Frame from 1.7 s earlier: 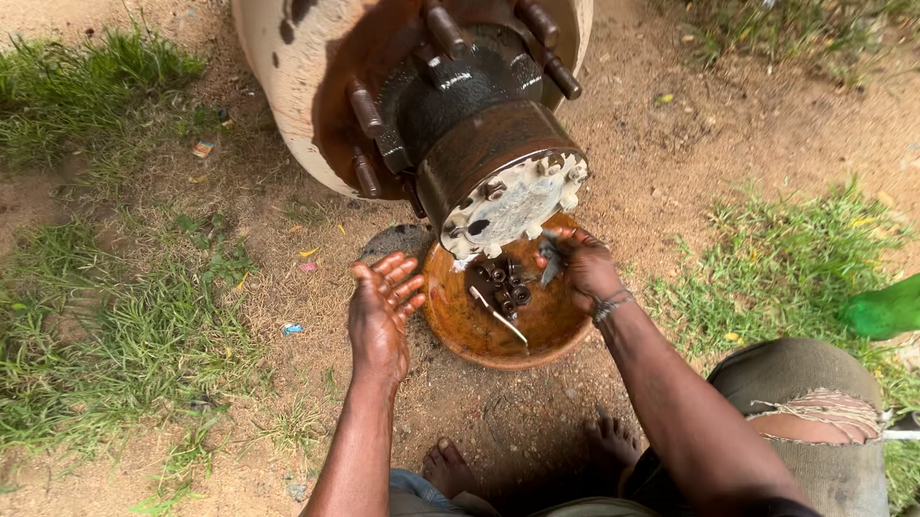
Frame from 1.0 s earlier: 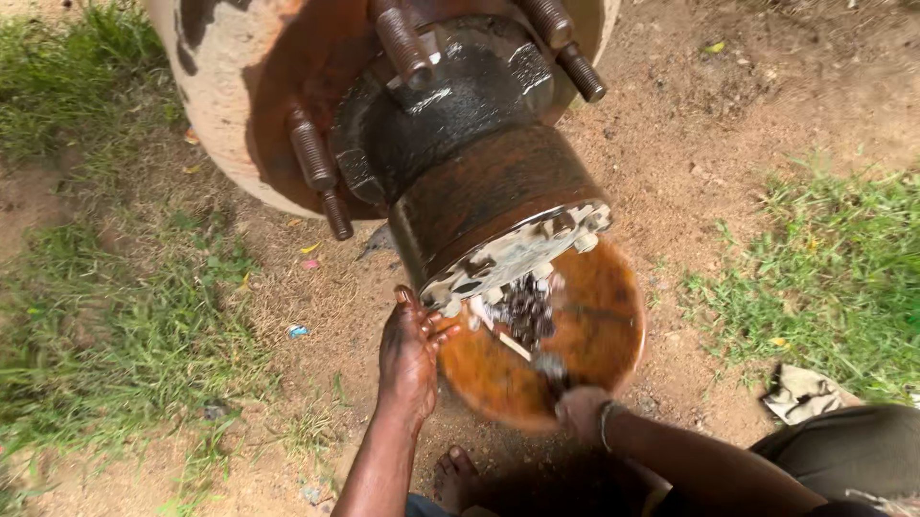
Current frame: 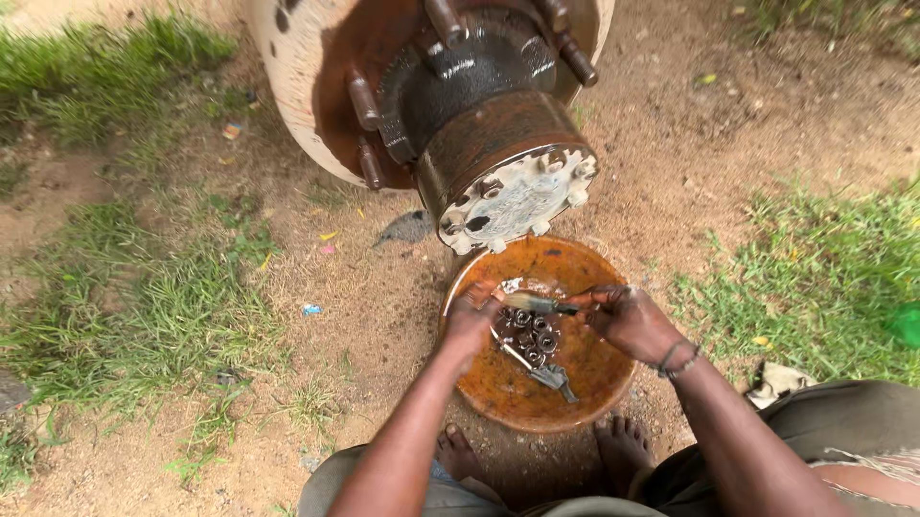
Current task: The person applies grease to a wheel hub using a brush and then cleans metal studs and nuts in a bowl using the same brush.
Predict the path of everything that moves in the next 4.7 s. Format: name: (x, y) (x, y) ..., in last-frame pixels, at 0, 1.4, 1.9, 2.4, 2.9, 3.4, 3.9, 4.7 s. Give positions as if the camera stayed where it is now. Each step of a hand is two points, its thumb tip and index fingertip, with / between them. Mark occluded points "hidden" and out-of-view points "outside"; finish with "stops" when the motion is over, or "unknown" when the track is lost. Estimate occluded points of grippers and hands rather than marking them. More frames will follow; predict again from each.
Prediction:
black-handled paintbrush: (542, 304) (548, 265) (517, 280) (514, 246) (509, 291) (536, 263) (508, 296) (537, 289)
left hand: (497, 295)/(496, 288) (437, 249)/(476, 243) (429, 251)/(477, 243) (429, 253)/(474, 248) (416, 257)/(468, 245) stops
right hand: (588, 318)/(579, 314) (501, 223)/(508, 218) (502, 248)/(499, 247) (501, 234)/(495, 242) (503, 257)/(477, 244) (542, 243)/(525, 232) (515, 262)/(498, 252) (538, 262)/(514, 246)

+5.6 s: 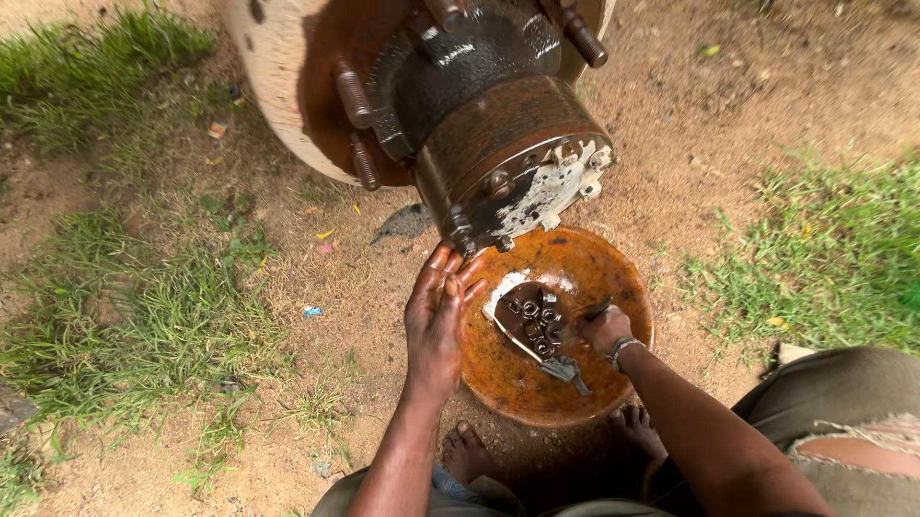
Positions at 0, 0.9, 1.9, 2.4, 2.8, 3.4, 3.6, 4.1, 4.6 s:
black-handled paintbrush: (594, 313) (582, 312) (620, 186) (610, 232) (673, 180) (590, 239) (559, 288) (550, 260) (545, 256)
left hand: (450, 275)/(450, 241) (465, 270)/(440, 234) (560, 189)/(517, 109) (548, 197)/(520, 111) (546, 199)/(519, 114) (527, 205)/(525, 114) (518, 199)/(529, 118) (520, 189)/(532, 120) (525, 192)/(533, 126)
right hand: (578, 314)/(588, 319) (575, 319)/(581, 318) (611, 175)/(603, 161) (610, 211)/(606, 203) (639, 174)/(640, 169) (570, 221)/(569, 216) (570, 242)/(528, 213) (569, 249)/(544, 215) (540, 242)/(526, 227)

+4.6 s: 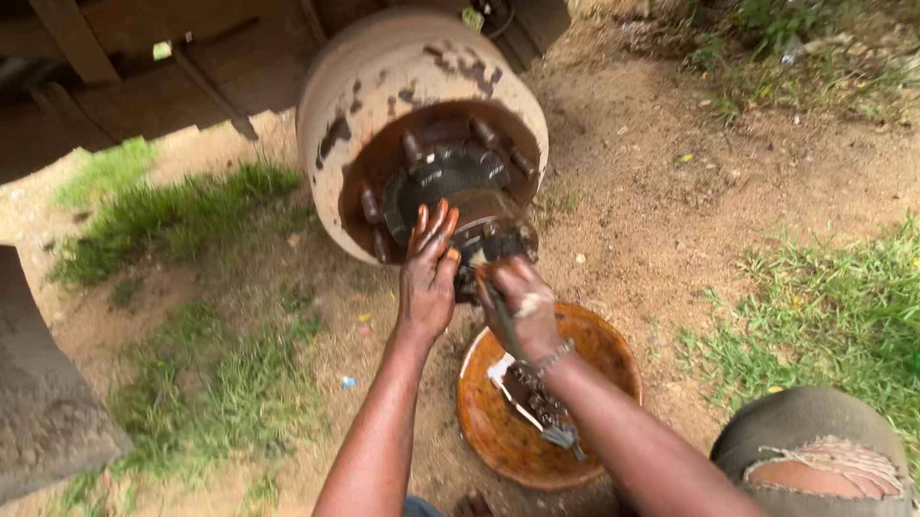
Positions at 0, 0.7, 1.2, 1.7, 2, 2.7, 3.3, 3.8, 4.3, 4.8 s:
black-handled paintbrush: (497, 304) (515, 315) (549, 298) (559, 294) (554, 274) (515, 325) (512, 330) (524, 303) (535, 332) (564, 293)
right hand: (492, 293)/(482, 283) (521, 293)/(512, 295) (532, 282)/(530, 277) (559, 284)/(543, 260) (538, 269)/(538, 266) (510, 323)/(499, 314) (512, 324)/(493, 317) (531, 311)/(527, 297) (518, 302)/(516, 295) (540, 288)/(537, 283)

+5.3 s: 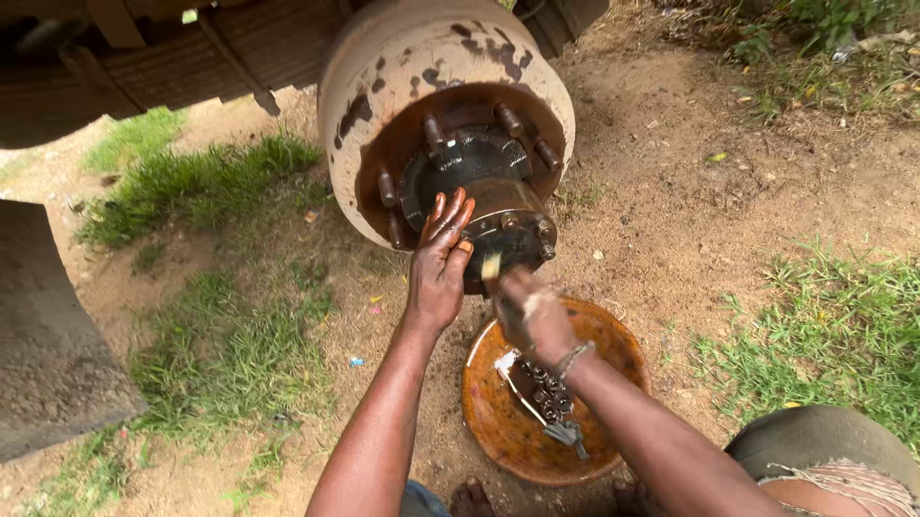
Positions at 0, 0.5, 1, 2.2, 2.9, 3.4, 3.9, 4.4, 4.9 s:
black-handled paintbrush: (507, 304) (520, 286) (483, 324) (478, 337) (476, 336) (510, 338) (517, 330) (531, 340) (541, 320)
left hand: (463, 244)/(471, 200) (436, 267)/(447, 225) (430, 336)/(453, 313) (401, 328)/(445, 311) (413, 330)/(456, 313) (411, 328)/(455, 312) (419, 325)/(462, 310) stops
right hand: (505, 282)/(505, 273) (472, 278)/(475, 271) (469, 302)/(470, 299) (496, 337)/(472, 310) (485, 318)/(480, 313) (518, 313)/(505, 308) (526, 321)/(511, 313) (502, 320)/(506, 319) (515, 302)/(513, 302)

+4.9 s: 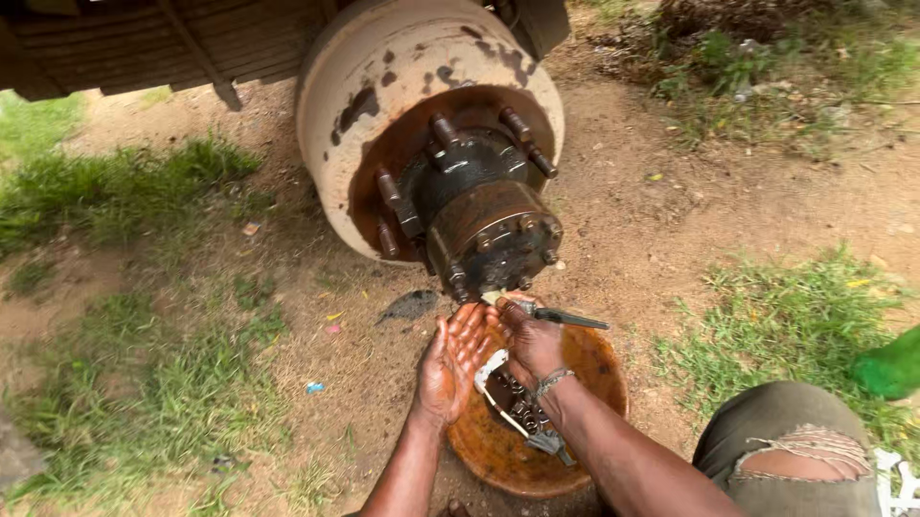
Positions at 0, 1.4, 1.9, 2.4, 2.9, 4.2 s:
black-handled paintbrush: (546, 313) (559, 297) (613, 234) (604, 276) (573, 284) (562, 288)
right hand: (520, 297)/(517, 297) (533, 295)/(536, 291) (575, 242)/(580, 246) (562, 267)/(563, 268) (599, 252)/(609, 257) (541, 265)/(534, 256)

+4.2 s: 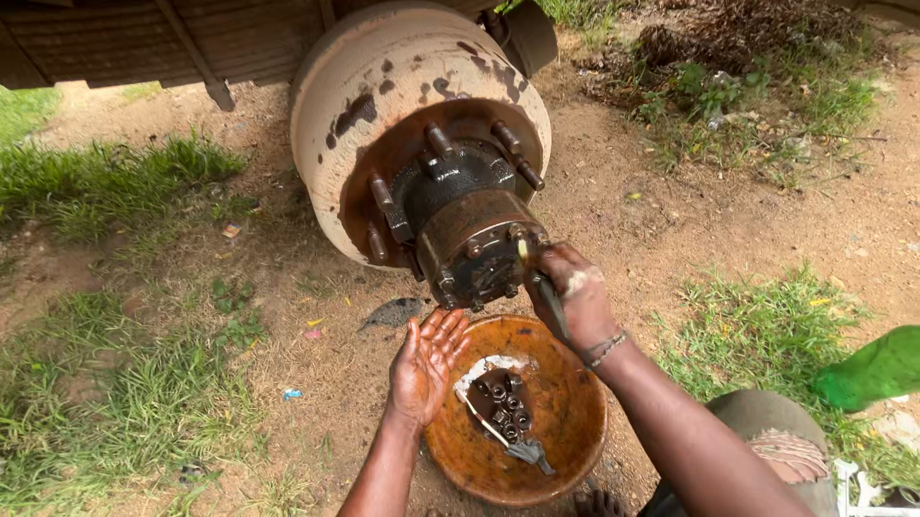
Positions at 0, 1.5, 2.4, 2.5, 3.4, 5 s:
black-handled paintbrush: (543, 292) (499, 297) (485, 287) (504, 251) (481, 288) (552, 330)
left hand: (411, 321)/(442, 310) (408, 322)/(444, 308) (406, 325)/(445, 309) (405, 325)/(446, 309) (411, 324)/(450, 306) (404, 301)/(443, 290)
right hand: (523, 269)/(517, 260) (474, 276)/(475, 276) (499, 257)/(497, 264) (510, 244)/(501, 245) (473, 277)/(474, 277) (564, 317)/(542, 315)

